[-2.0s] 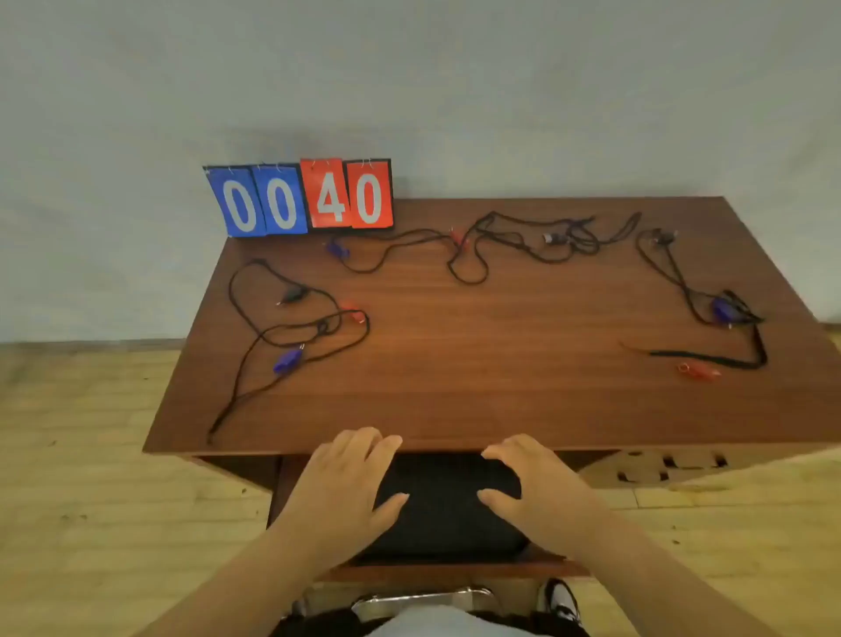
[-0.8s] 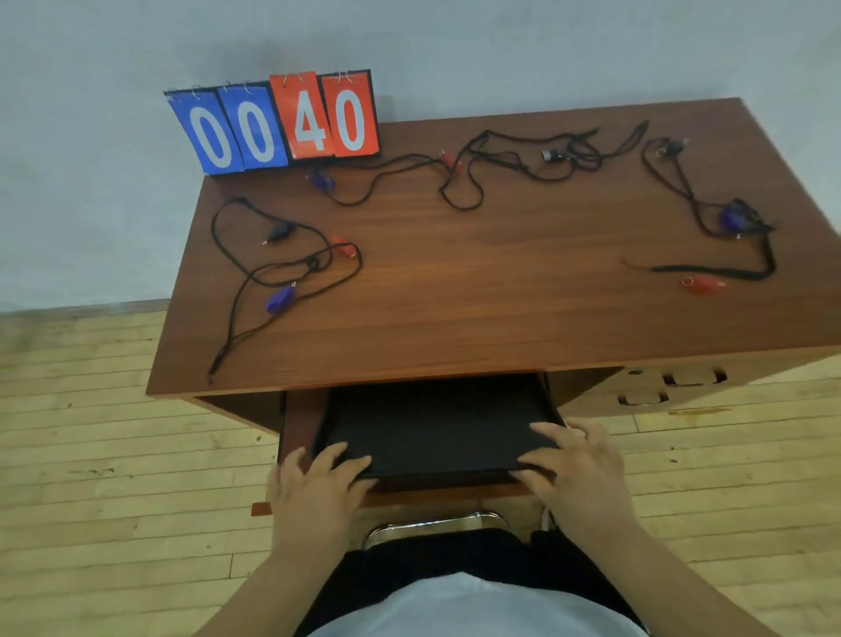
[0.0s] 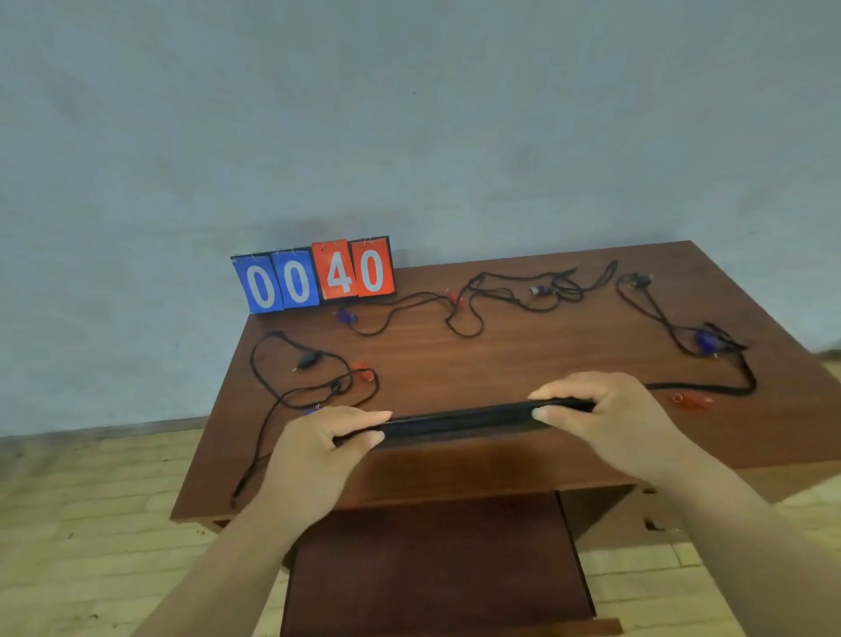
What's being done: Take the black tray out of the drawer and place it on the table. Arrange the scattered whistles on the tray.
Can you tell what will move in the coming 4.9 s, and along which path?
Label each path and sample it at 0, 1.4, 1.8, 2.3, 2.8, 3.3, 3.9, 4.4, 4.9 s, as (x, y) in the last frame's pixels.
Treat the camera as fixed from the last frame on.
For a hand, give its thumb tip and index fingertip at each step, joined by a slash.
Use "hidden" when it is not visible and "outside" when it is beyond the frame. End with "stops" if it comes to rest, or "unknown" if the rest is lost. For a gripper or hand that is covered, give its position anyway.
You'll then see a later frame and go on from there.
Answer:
black tray: (460, 423) (474, 405) (484, 402) stops
blue whistle: (313, 410) (313, 410) (312, 412) (310, 414) (309, 416) (301, 409) (410, 374) (414, 375) (406, 379)
red whistle: (364, 372) (364, 372) (364, 372) (362, 370) (360, 367) (405, 344) (445, 359) (447, 365) (447, 371)
left hand: (378, 436)/(391, 412) (441, 469)/(443, 428) (340, 409)/(325, 391) (314, 417)/(309, 409) (315, 415)/(308, 407) (310, 407)/(309, 398) (422, 371)/(420, 365) (410, 369)/(398, 343) (398, 361)/(385, 357)
right hand: (538, 410)/(528, 400) (501, 457)/(500, 412) (393, 394)/(391, 378) (359, 369)/(365, 373) (361, 375)/(357, 368) (401, 351)/(403, 338) (444, 367)/(443, 360) (441, 366)/(438, 354) (437, 376)/(438, 358)

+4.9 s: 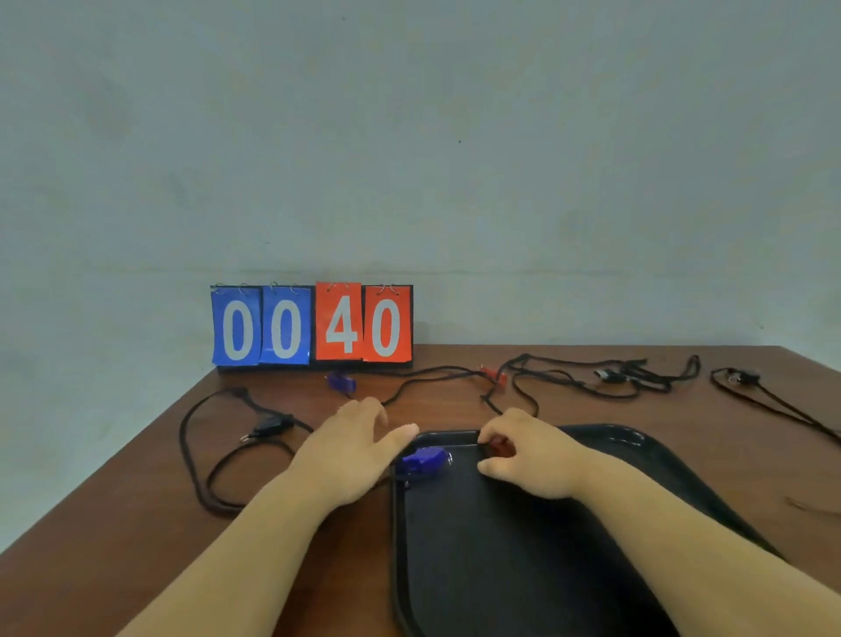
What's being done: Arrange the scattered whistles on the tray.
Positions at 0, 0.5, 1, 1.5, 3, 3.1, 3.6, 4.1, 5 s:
blue whistle: (424, 461) (437, 419) (429, 404) (455, 435) (473, 418) (462, 404) (449, 433) (436, 455) (445, 444)
red whistle: (499, 447) (509, 453) (504, 455) (518, 434) (518, 434) (518, 434) (517, 432) (518, 434) (511, 432)
left hand: (416, 422)/(394, 422) (438, 426)/(432, 416) (430, 410)/(426, 406) (459, 442)/(457, 419) (455, 415)/(460, 411) (443, 398)/(450, 394) (473, 437)/(473, 428) (445, 462)/(451, 439) (451, 447)/(447, 435)
right hand: (477, 465)/(476, 440) (490, 472)/(481, 430) (494, 465)/(482, 442) (473, 433)/(465, 421) (491, 417)/(491, 413) (494, 424)/(491, 410) (508, 450)/(488, 416) (501, 454)/(484, 417) (488, 443)/(481, 419)

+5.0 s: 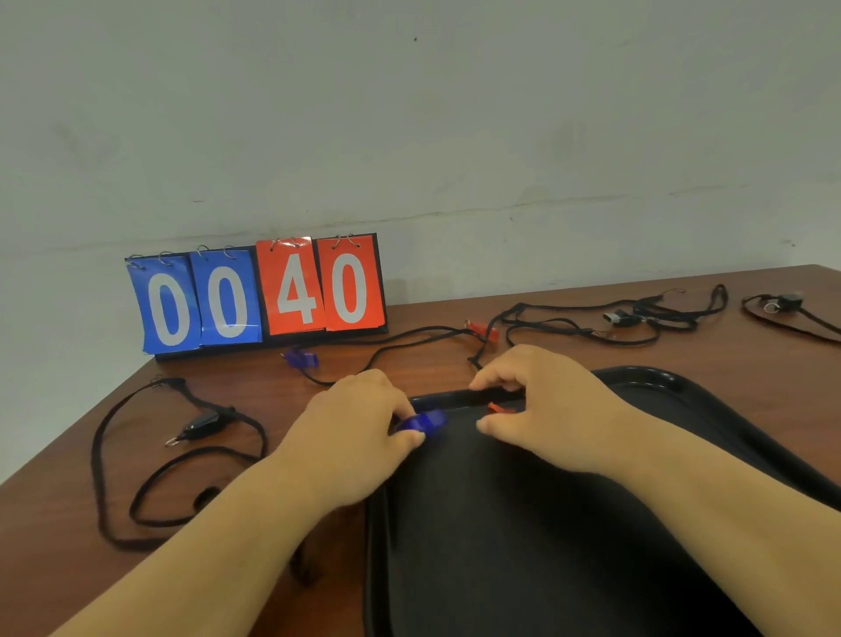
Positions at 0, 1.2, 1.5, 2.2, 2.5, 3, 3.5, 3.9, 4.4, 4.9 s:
red whistle: (498, 410) (456, 398) (456, 431) (444, 411) stops
blue whistle: (302, 359) (302, 359) (302, 359) (302, 359) (302, 359) (295, 359) (287, 359) (301, 355) (366, 344) (375, 323)
left hand: (428, 430)/(423, 413) (450, 414)/(451, 398) (459, 445)/(448, 415) (440, 423)/(432, 375) (441, 422)/(433, 377) (355, 377)/(347, 344) (197, 425)/(202, 417) (187, 367)/(181, 357) (209, 350)/(210, 341) (197, 337)/(208, 341)
right hand: (475, 420)/(463, 390) (471, 412)/(463, 389) (467, 434)/(455, 412) (458, 407)/(459, 378) (455, 402)/(460, 371) (466, 386)/(468, 366) (301, 357)/(298, 349) (311, 357)/(310, 341) (369, 337)/(368, 326) (388, 316)/(374, 313)

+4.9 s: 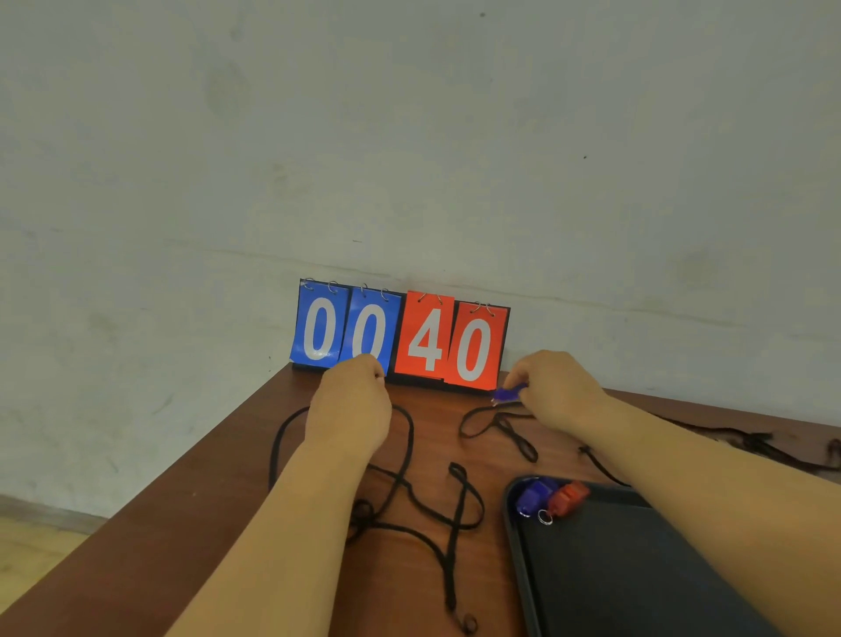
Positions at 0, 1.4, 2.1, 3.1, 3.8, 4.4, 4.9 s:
black whistle: hidden (606, 566) (611, 562) hidden (624, 578) (664, 548) (674, 547)
blue whistle: (509, 394) (643, 564) (628, 554) (603, 502) stops
left hand: (373, 371)/(376, 375) (623, 588)/(609, 559) (617, 570)/(624, 520) (630, 573)/(609, 509) (578, 576)/(575, 555) (605, 526)/(594, 494) (601, 532)/(604, 517)
right hand: (523, 391)/(507, 384) (654, 573)/(643, 550) (647, 545)/(638, 540) (628, 524)/(610, 500) (612, 584)/(595, 549) (623, 551)/(614, 495) (625, 549)/(638, 518)

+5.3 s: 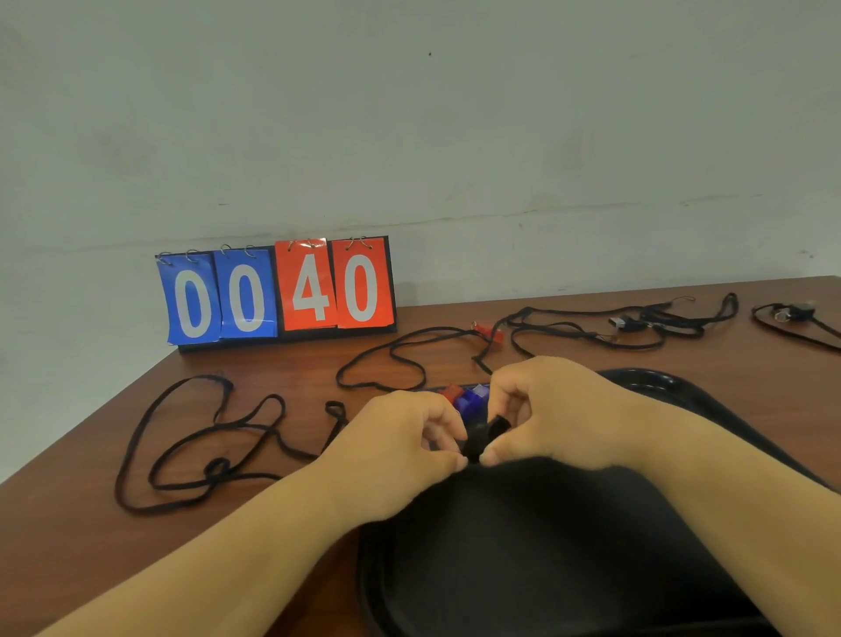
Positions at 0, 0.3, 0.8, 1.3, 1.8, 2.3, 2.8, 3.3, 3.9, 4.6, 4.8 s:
black whistle: (484, 437) (486, 440) (496, 428) (498, 415) (501, 400) (499, 397) (487, 404) stops
left hand: (466, 458)/(470, 436) (468, 452)/(474, 437) (478, 459)/(491, 442) (496, 467)/(498, 416) (495, 462)/(491, 407) (496, 461)/(489, 407) (492, 460)/(486, 401) (462, 474)/(453, 405) outside/(837, 403) outside outside
right hand: (479, 456)/(495, 427) (500, 447)/(493, 429) (508, 411)/(506, 407) (519, 425)/(508, 422) (521, 425)/(500, 402) (520, 424)/(503, 395) (537, 435)/(530, 386) (556, 468)/(556, 409) outside outside outside

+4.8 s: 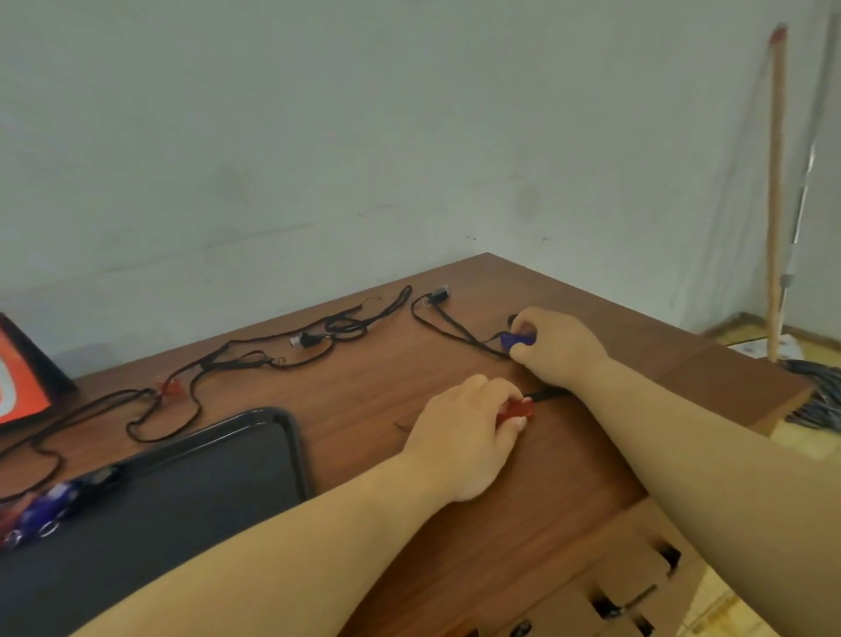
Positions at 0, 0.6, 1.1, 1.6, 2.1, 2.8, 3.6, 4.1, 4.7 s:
red whistle: (516, 410) (472, 377) (463, 372) (467, 370) (463, 367) (278, 338) outside outside hidden
blue whistle: (516, 341) (502, 334) (503, 338) (502, 330) (515, 322) (389, 324) (121, 519) (101, 534) (88, 534)
left hand: (527, 414)/(524, 395) (488, 372)/(473, 363) (475, 366)/(463, 360) (477, 363)/(465, 361) (474, 363)/(466, 363) (304, 323)/(296, 316) outside/(20, 588) (21, 598)/(23, 572) (35, 569)/(70, 505)
right hand: (512, 345)/(514, 330) (502, 345)/(507, 307) (504, 345)/(507, 334) (508, 329)/(507, 320) (504, 333)/(511, 310) (374, 339)/(380, 319) (115, 533)/(115, 518) (87, 560)/(81, 527) (119, 520)/(115, 514)

